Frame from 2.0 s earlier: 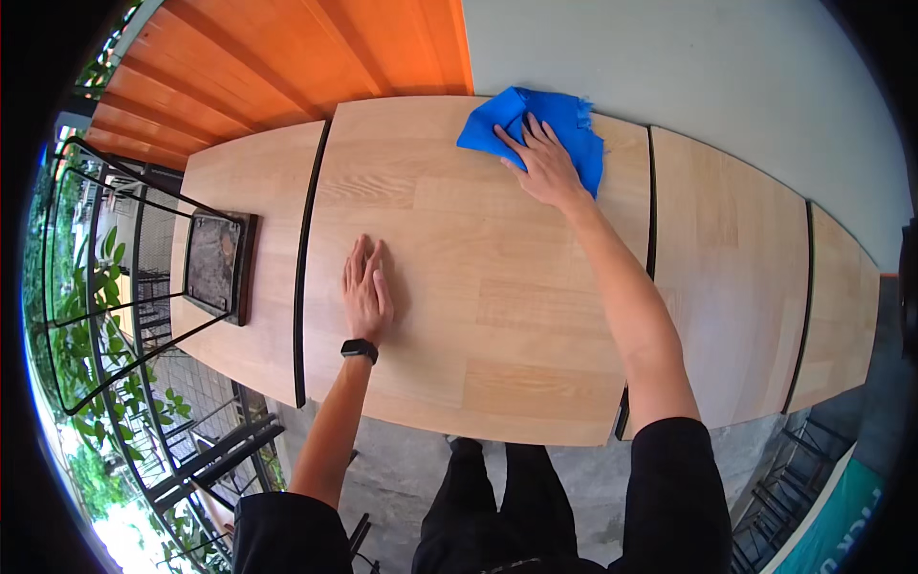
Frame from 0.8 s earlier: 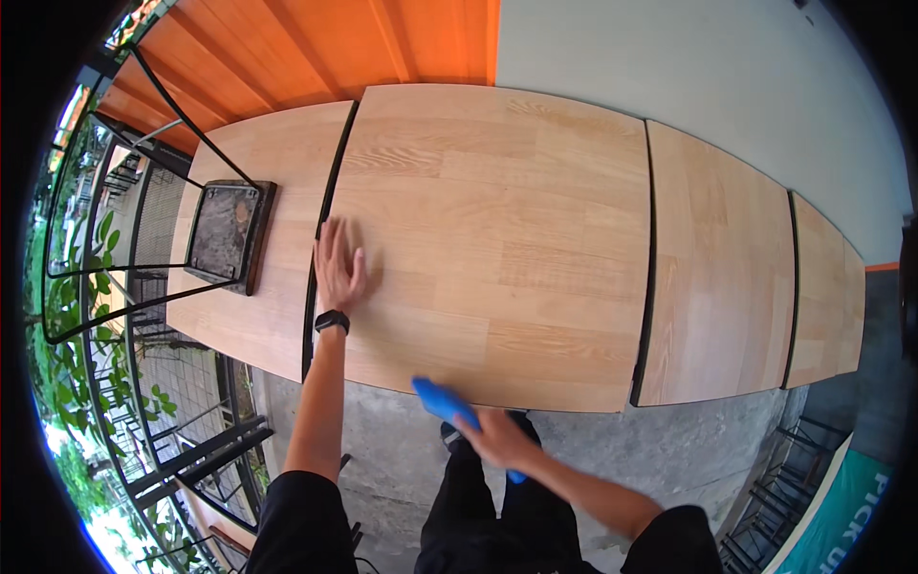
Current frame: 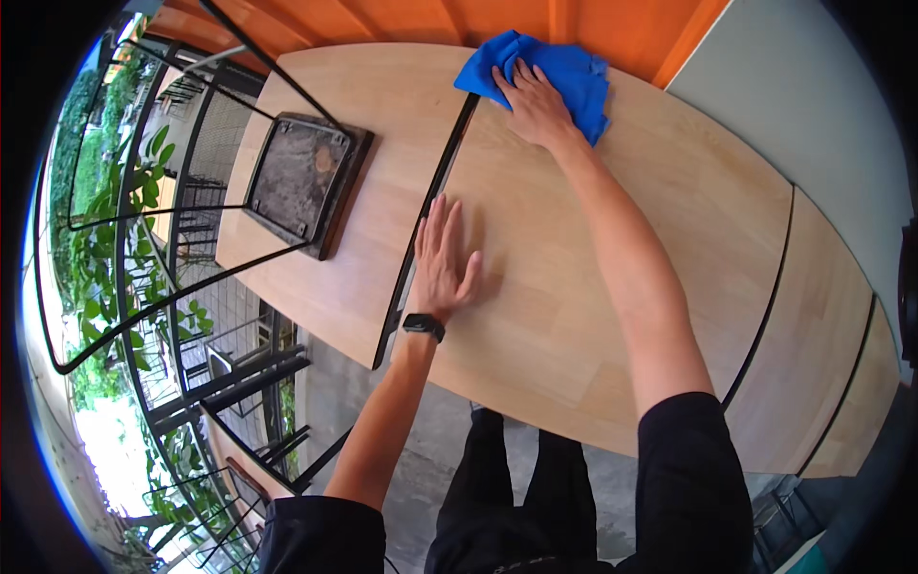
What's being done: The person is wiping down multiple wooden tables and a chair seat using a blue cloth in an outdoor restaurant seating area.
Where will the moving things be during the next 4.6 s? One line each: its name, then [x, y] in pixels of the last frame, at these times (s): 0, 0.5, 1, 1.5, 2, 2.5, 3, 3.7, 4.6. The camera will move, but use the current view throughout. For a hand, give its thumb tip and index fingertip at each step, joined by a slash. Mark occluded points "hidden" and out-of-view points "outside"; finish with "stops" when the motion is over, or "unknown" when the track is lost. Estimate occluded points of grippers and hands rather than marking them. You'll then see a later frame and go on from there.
blue cloth: [539, 82] [498, 202] [483, 304] [480, 438] [584, 159] [541, 74] [771, 232] [558, 107] [579, 145]
left hand: [479, 252]/[455, 202] [449, 239]/[440, 198] [431, 236]/[432, 208] [479, 244]/[469, 257] [475, 250]/[461, 264] [466, 256]/[452, 271] [470, 254]/[459, 260] [460, 255]/[455, 259] [444, 254]/[440, 255]
right hand: [503, 103]/[496, 66] [453, 240]/[439, 199] [446, 339]/[431, 306] [485, 436]/[491, 429] [540, 175]/[559, 128] [494, 95]/[507, 54] [739, 202]/[760, 186] [515, 111]/[528, 74] [534, 147]/[545, 112]

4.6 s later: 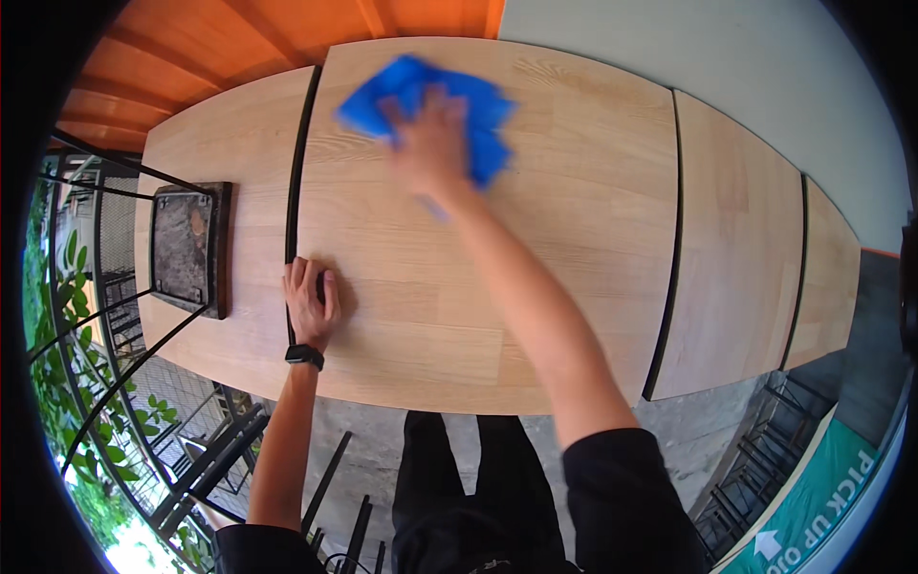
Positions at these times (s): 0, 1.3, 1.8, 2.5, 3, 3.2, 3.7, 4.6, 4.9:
blue cloth: [432, 121] [604, 166] [516, 163] [372, 179] [653, 235] [573, 185] [511, 164] [362, 198] [568, 219]
left hand: [328, 272]/[325, 274] [340, 265]/[334, 269] [331, 268]/[326, 270] [356, 260]/[341, 237] [367, 271]/[349, 233] [360, 286]/[334, 245] [354, 294]/[316, 248] [367, 290]/[320, 242] [361, 288]/[317, 244]
right hand: [386, 138]/[389, 99] [553, 154]/[583, 124] [468, 177]/[481, 136] [323, 215]/[321, 168] [616, 210]/[647, 184] [520, 168]/[551, 137] [459, 169]/[477, 130] [320, 227]/[316, 186] [521, 217]/[542, 179]

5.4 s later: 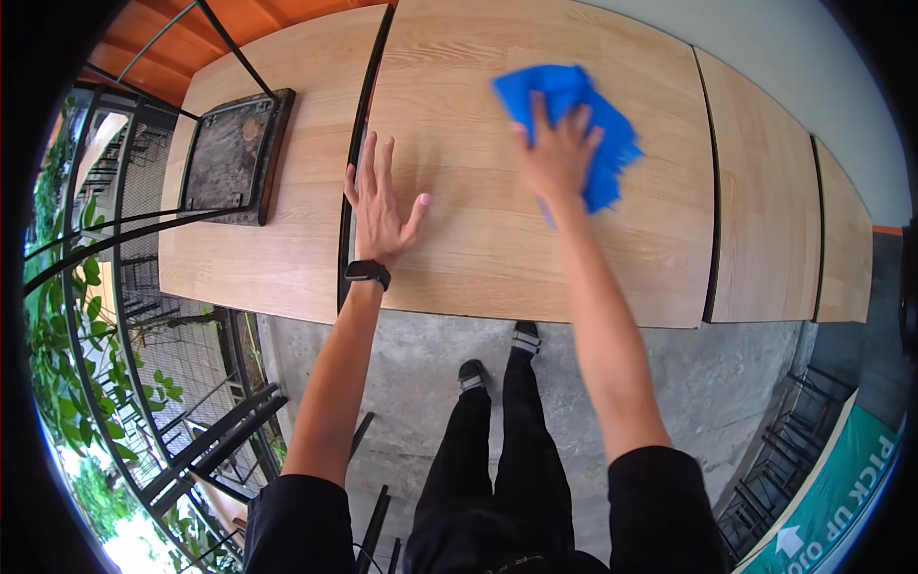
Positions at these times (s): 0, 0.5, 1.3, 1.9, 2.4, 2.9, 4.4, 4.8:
blue cloth: [569, 131] [571, 153] [463, 197] [693, 266] [407, 260] [659, 288] [597, 151] [661, 145]
left hand: [430, 194]/[388, 137] [419, 188]/[383, 137] [398, 132]/[386, 151] [406, 135]/[390, 142] [404, 137]/[388, 148] [408, 140]/[395, 136] [393, 181]/[381, 149] [416, 200]/[397, 168]
right hand: [518, 126]/[539, 93] [525, 162]/[538, 123] [402, 222]/[410, 177] [662, 249]/[683, 228] [357, 299]/[347, 256] [623, 276]/[651, 251] [558, 154]/[573, 122] [624, 122]/[654, 109]

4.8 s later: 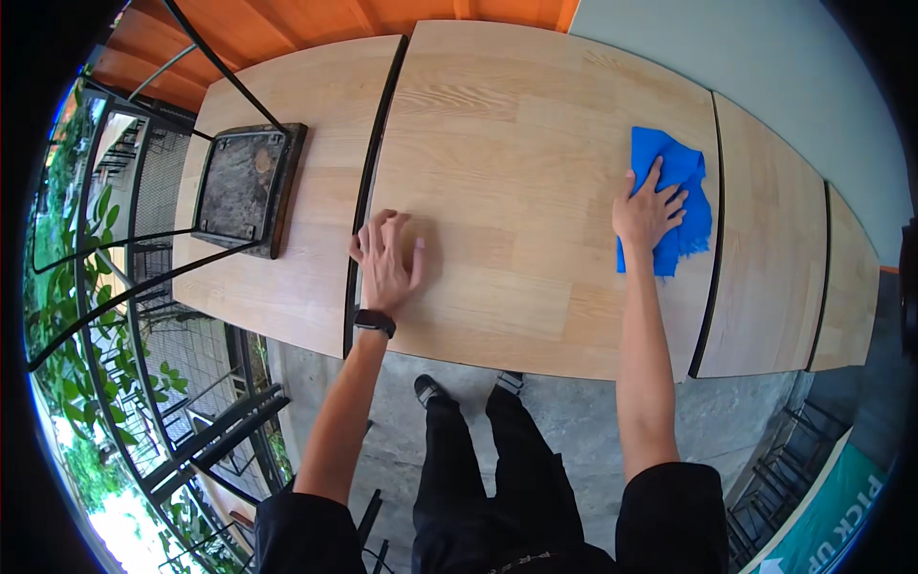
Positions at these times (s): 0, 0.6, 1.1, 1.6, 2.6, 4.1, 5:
blue cloth: [664, 197] [478, 85] [594, 79] [626, 80] [536, 157] outside outside
left hand: [417, 245]/[399, 212] [416, 250]/[396, 203] [425, 252]/[404, 204] [416, 253]/[396, 206] [404, 235]/[381, 195] [407, 467]/[397, 428] [241, 527]/[248, 502]
right hand: [629, 172]/[660, 158] [438, 113]/[439, 81] [561, 66]/[590, 51] [590, 82]/[600, 58] [478, 167]/[484, 132] [568, 474]/[572, 451] outside/[378, 556]

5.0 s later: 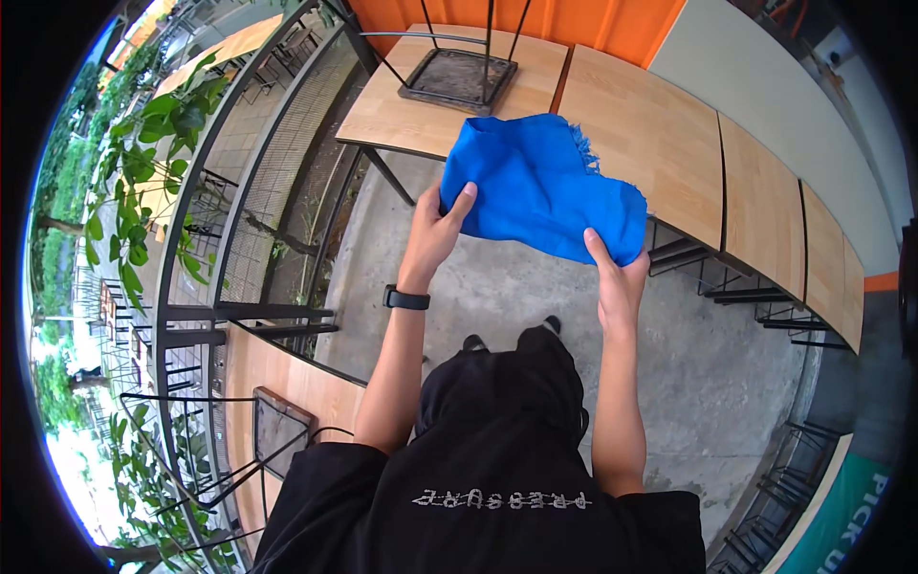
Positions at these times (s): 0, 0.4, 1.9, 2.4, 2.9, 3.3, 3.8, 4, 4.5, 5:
blue cloth: [539, 189] [528, 162] [359, 112] [365, 119] [377, 122] [367, 118] stops
dark wooden stool with black metal legs: [459, 79] [459, 79] [459, 79] [459, 79] [459, 79] [468, 82] [471, 98] [472, 111] [487, 134] [487, 141]
left hand: [477, 183]/[476, 187] [466, 166]/[467, 170] [341, 133]/[345, 128] [354, 123]/[352, 118] [361, 134]/[352, 131] [409, 68]/[407, 65] [405, 88]/[409, 96] [404, 102]/[406, 110] [408, 135]/[412, 141] [441, 156]/[428, 152]
right hand: [589, 229]/[601, 218] [577, 209]/[591, 195] [399, 146]/[414, 140] [394, 151]/[407, 149] [412, 151]/[434, 148] [516, 96]/[529, 104] [529, 115]/[525, 121] [536, 126]/[532, 132] [537, 162]/[541, 160] [522, 157]/[538, 162]

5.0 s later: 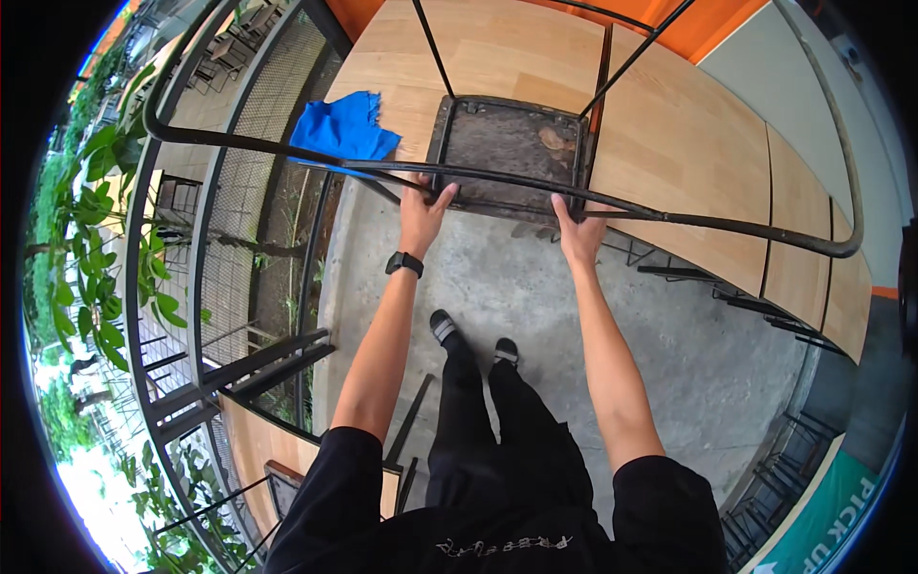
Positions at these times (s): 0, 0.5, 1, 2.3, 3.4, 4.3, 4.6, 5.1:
dark wooden stool with black metal legs: [509, 155] [520, 201] [522, 338] [498, 557] [488, 451] [488, 287] [489, 277] [484, 276]
left hand: [451, 184]/[432, 174] [434, 185]/[430, 222] [454, 259]/[423, 292] [439, 487]/[435, 471] [435, 367]/[428, 355] [451, 225]/[435, 227] [447, 230]/[435, 235] [438, 258]/[438, 270]
right hand: [561, 191]/[580, 195] [604, 221]/[595, 251] [645, 285]/[634, 314] [679, 515]/[605, 460] [583, 404]/[573, 391] [545, 243]/[549, 253] [544, 235]/[557, 251] [434, 213]/[440, 209]

